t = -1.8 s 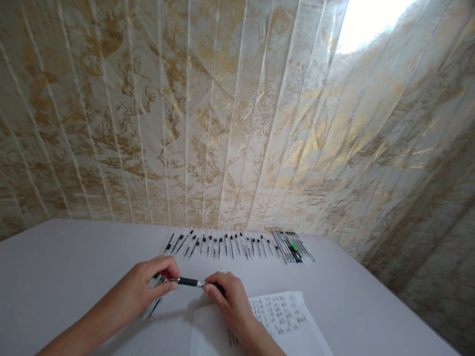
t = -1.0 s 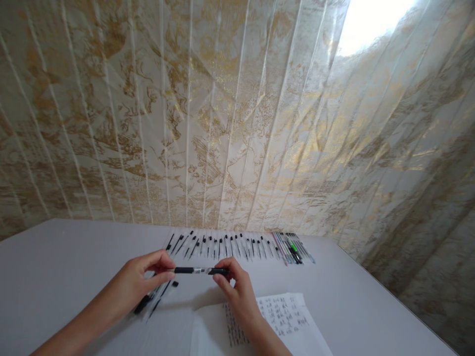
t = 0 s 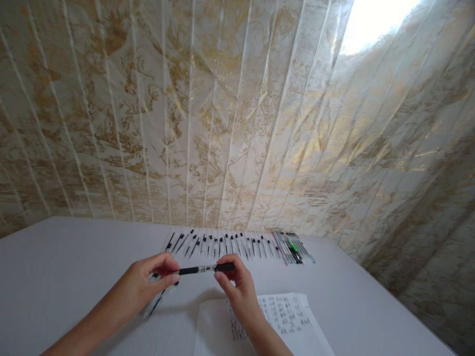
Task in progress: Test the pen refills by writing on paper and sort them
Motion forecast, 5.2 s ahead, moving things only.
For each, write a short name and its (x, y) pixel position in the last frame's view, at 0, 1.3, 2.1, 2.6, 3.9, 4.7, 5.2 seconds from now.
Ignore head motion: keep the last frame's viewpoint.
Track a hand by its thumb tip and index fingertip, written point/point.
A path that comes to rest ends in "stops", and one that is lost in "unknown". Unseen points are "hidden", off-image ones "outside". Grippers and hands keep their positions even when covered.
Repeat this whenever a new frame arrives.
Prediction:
black retractable pen: (203, 269) (262, 269) (251, 308) (252, 308) (258, 305) (229, 309) (255, 278)
left hand: (181, 275)/(176, 278) (214, 349)/(216, 318) outside/(220, 319) outside/(220, 320) outside/(220, 319) (208, 337)/(207, 340) (222, 344)/(215, 341)
right hand: (217, 274)/(219, 265) (239, 264)/(232, 269) (236, 306)/(237, 313) (236, 308)/(238, 314) (237, 305)/(240, 312) (236, 294)/(248, 265) (253, 274)/(250, 266)

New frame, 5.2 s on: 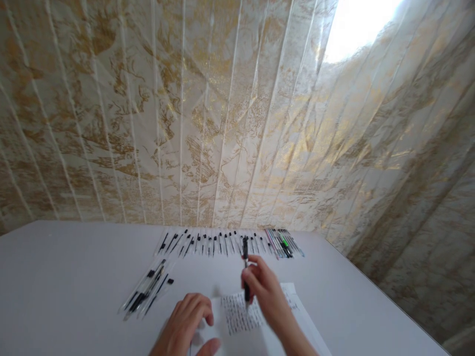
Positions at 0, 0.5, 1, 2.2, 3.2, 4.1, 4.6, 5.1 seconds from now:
black retractable pen: (246, 271) (303, 240) (298, 243) stops
clear pen with black end plug: (157, 298) (157, 298) (157, 298) (157, 298) (186, 297) (215, 266) (221, 258) (228, 269)
right hand: (245, 268)/(243, 261) (301, 240)/(300, 239) (292, 234)/(291, 232) (198, 296)/(184, 294) (196, 266)/(195, 275) (230, 241)/(227, 255) (222, 249)/(222, 256) (220, 261)/(218, 255)

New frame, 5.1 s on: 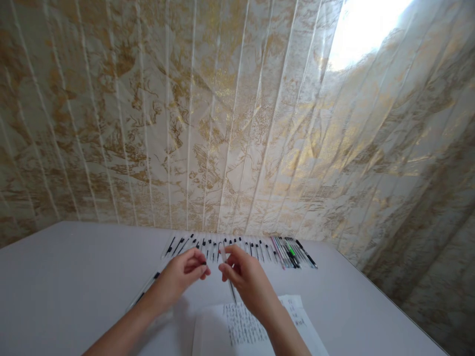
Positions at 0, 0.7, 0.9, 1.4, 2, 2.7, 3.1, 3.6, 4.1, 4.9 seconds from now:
clear pen with black end plug: (229, 277) (212, 272) (211, 272) (207, 268) (207, 281) (205, 265) (206, 266) (202, 275) (208, 270) (200, 280)
right hand: (222, 268)/(220, 262) (208, 278)/(211, 276) (210, 276)/(209, 274) (203, 274)/(207, 273) (206, 268)/(205, 282) (208, 274)/(204, 267) (212, 275)/(205, 267) (200, 276)/(199, 269) (205, 277)/(207, 279) (198, 270)/(191, 287)

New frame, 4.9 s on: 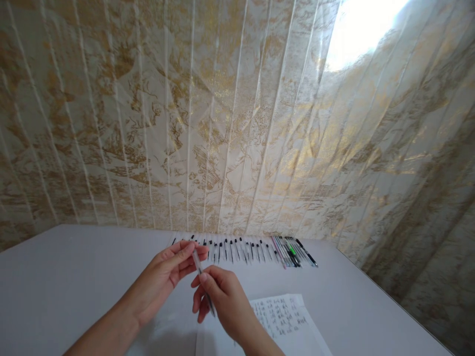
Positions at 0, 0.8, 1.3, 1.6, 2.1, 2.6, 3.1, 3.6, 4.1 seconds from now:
clear pen with black end plug: (203, 280) (199, 284) (198, 286) (196, 293) (251, 258) (253, 302) (251, 312) (249, 313) (248, 308)
left hand: (196, 244)/(198, 248) (197, 248)/(200, 251) (196, 247)/(197, 254) (196, 250)/(198, 250) (217, 312)/(224, 301) (207, 327)/(222, 316) stops
right hand: (201, 270)/(195, 288) (192, 278)/(193, 290) (192, 279)/(194, 291) (198, 279)/(184, 300) (240, 248)/(244, 260) (237, 310)/(237, 308) (234, 314)/(235, 320) (233, 317)/(233, 322) (233, 313)/(233, 316)

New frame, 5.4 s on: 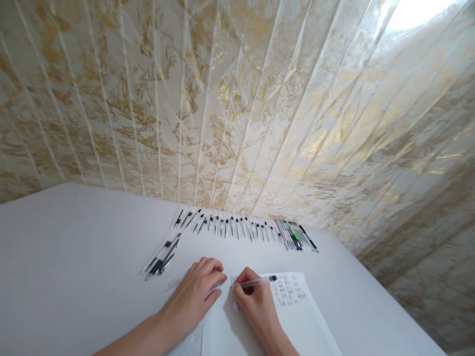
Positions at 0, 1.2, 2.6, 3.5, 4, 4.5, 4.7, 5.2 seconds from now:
clear pen with black end plug: (255, 283) (260, 275) (235, 277) (220, 279) (299, 237) (312, 231) (309, 234) (310, 237)
right hand: (238, 287)/(239, 290) (243, 273)/(240, 272) (222, 275)/(220, 277) (208, 277)/(205, 281) (295, 244)/(297, 249) (311, 235)/(314, 237) (306, 237)/(309, 237) (305, 234)/(308, 235)

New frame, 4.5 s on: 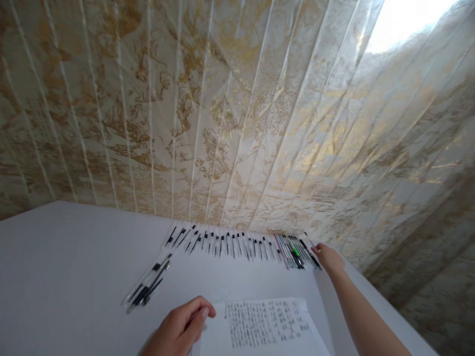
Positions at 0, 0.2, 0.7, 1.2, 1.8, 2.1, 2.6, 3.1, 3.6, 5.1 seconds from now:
clear pen with black end plug: (313, 246) (311, 250) (311, 253) (306, 248) (315, 259) stops
clear pen with black grip: (149, 285) (149, 285) (149, 285) (149, 285) (149, 285) (149, 285) (162, 274) (172, 291) (209, 294) (245, 272)
thin black pen refill: hidden hidden hidden hidden hidden hidden hidden hidden (172, 273) (195, 286)
left hand: (211, 303)/(213, 323) (210, 302)/(213, 323) (212, 305)/(213, 324) (214, 312)/(213, 328) (147, 261)/(145, 269) (151, 268)/(157, 269) (169, 267)/(163, 272) (195, 265)/(179, 281) (162, 274)/(162, 275) (180, 293)/(182, 298)
right hand: (312, 250)/(316, 252) (307, 253)/(310, 252) (306, 250)/(309, 250) (299, 242)/(298, 238) (194, 334)/(191, 343) outside/(193, 319) (201, 309)/(194, 315) (196, 294)/(191, 298) (204, 290)/(204, 297) (239, 267)/(235, 270)

